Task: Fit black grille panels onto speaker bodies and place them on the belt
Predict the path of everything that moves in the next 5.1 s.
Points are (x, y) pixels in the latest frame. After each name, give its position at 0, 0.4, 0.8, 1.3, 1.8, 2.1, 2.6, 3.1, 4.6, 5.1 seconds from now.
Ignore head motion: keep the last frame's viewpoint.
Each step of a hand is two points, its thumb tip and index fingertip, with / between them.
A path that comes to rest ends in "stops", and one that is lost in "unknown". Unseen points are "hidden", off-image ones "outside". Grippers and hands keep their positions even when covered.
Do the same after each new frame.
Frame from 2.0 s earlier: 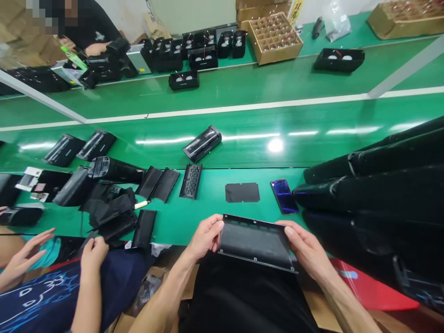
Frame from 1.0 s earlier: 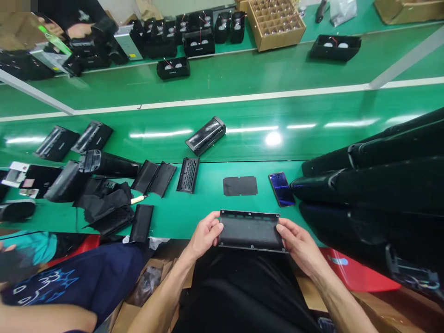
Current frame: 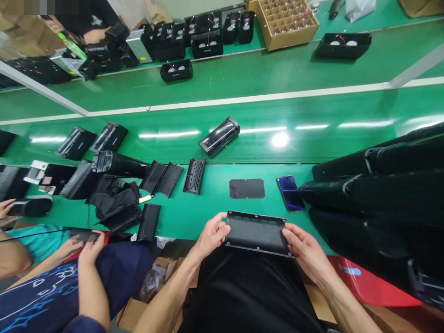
black curved grille panel: (256, 233) (256, 231) (256, 231) (255, 230) (255, 230) (255, 230) (254, 230) (254, 228) (232, 217) (204, 197)
black speaker body: (219, 137) (219, 137) (219, 137) (219, 137) (219, 137) (219, 137) (219, 137) (219, 137) (219, 137) (221, 157)
left hand: (231, 225)/(231, 218) (231, 224)/(231, 218) (231, 222)/(231, 216) (231, 222)/(231, 217) (230, 221)/(231, 217) (230, 220)/(230, 216) (229, 221)/(228, 214) (228, 221)/(228, 213) (223, 194)/(237, 205) (187, 186)/(220, 192)
right hand: (281, 229)/(277, 228) (281, 227)/(278, 228) (280, 225)/(277, 227) (279, 226)/(277, 226) (278, 227)/(276, 227) (279, 227)/(277, 227) (280, 227)/(278, 226) (282, 224)/(277, 222) (247, 169)/(251, 173) unknown

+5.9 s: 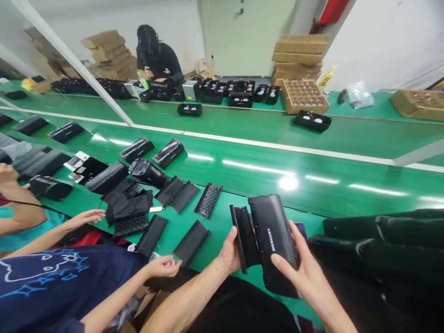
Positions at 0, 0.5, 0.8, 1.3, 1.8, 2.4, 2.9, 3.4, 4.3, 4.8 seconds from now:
black curved grille panel: (243, 238) (243, 240) (243, 241) (253, 238) (261, 288) (262, 258) (265, 299) (263, 291) (260, 276) (261, 271)
black speaker body: (274, 242) (254, 242) (253, 242) (260, 230) (270, 276) (273, 251) (271, 283) (268, 279) (260, 280) (260, 275)
left hand: (235, 225)/(256, 231) (244, 232)/(255, 227) (245, 233)/(255, 224) (245, 225)/(248, 221) (240, 265)/(242, 232) (237, 242)/(246, 227) (235, 278)/(238, 243) (239, 259)/(239, 242) unknown
right hand: (275, 250)/(291, 222) (261, 248)/(273, 217) (258, 247)/(272, 217) (264, 262)/(288, 242) (292, 310)/(291, 275) (270, 281)/(284, 230) (300, 319)/(297, 272) (296, 298)/(290, 273) (283, 270)/(281, 272) (284, 270)/(283, 274)

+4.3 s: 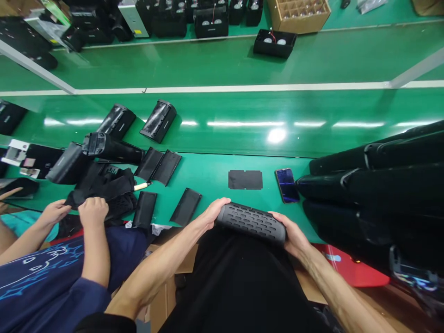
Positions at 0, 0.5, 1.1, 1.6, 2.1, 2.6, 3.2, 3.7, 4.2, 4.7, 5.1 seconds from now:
black curved grille panel: (251, 222) (251, 217) (255, 216) (253, 214) (258, 135) (287, 116) stops
black speaker body: (250, 227) (250, 222) (254, 220) (251, 217) (254, 138) (283, 118) stops
black curved grille panel: (186, 206) (186, 206) (186, 206) (186, 206) (186, 206) (202, 196) (246, 198) (249, 217) (248, 216) (249, 219) (249, 219)
right hand: (271, 213)/(269, 215) (272, 213)/(271, 216) (274, 212)/(273, 213) (277, 210)/(271, 207) (270, 147)/(268, 150) (260, 162)/(264, 164) (272, 200)/(274, 216) (277, 209)/(280, 225) (273, 209)/(278, 223) (273, 211)/(278, 222) (274, 217)/(279, 219)

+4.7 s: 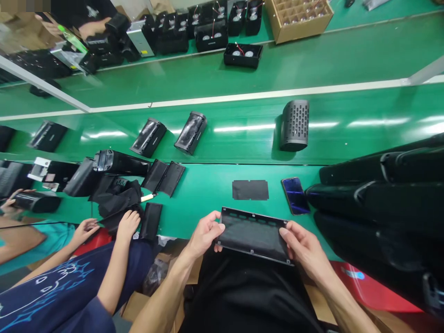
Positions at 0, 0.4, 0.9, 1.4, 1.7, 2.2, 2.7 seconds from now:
black curved grille panel: (254, 235) (254, 236) (253, 232) (254, 230) (253, 230) (252, 230) (252, 226)
left hand: (225, 224)/(223, 225) (226, 232)/(223, 226) (224, 223)/(224, 223) (226, 222)/(225, 222) (226, 222)/(225, 223) (227, 215)/(223, 222) (228, 216)/(224, 220)
right hand: (280, 227)/(286, 239) (281, 234)/(287, 236) (280, 229)/(281, 232) (279, 224)/(279, 231) (278, 224)/(278, 231) (277, 221)/(277, 231) (277, 218)/(281, 232)

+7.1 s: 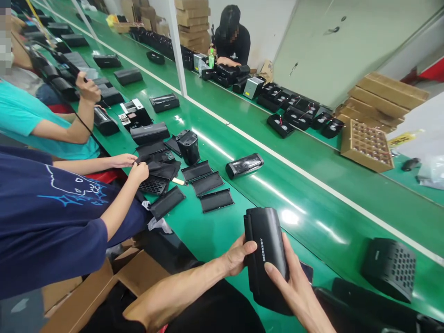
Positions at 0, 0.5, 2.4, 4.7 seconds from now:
black curved grille panel: (250, 253) (254, 245) (270, 275) (265, 285)
black speaker body: (268, 259) (270, 246) (271, 268) (262, 289)
left hand: (255, 246)/(266, 236) (258, 236)/(260, 231) (244, 243)/(236, 240) (245, 247)/(239, 252)
right hand: (269, 263)/(284, 235) (271, 270)/(294, 245) (287, 291)/(281, 275) (279, 302)/(274, 287)

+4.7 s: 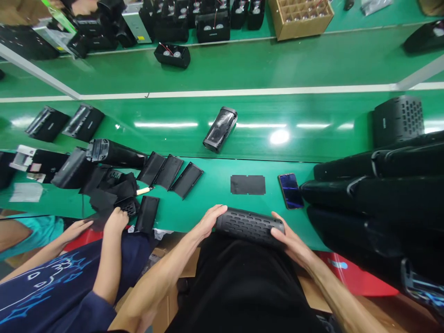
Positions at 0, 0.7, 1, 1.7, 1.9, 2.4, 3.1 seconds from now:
black curved grille panel: (250, 227) (252, 186) (268, 163) (299, 119) stops
black speaker body: (249, 230) (250, 190) (266, 166) (295, 121) stops
black curved grille panel: (187, 179) (187, 179) (187, 179) (192, 185) (223, 186) (253, 217) (252, 225)
left hand: (227, 206)/(228, 210) (221, 177)/(221, 170) (187, 170)/(189, 170) (194, 168)/(195, 171) (201, 180)/(204, 180) (224, 204)/(223, 208) (225, 202)/(217, 215)
right hand: (272, 225)/(269, 213) (271, 194)/(270, 189) unknown

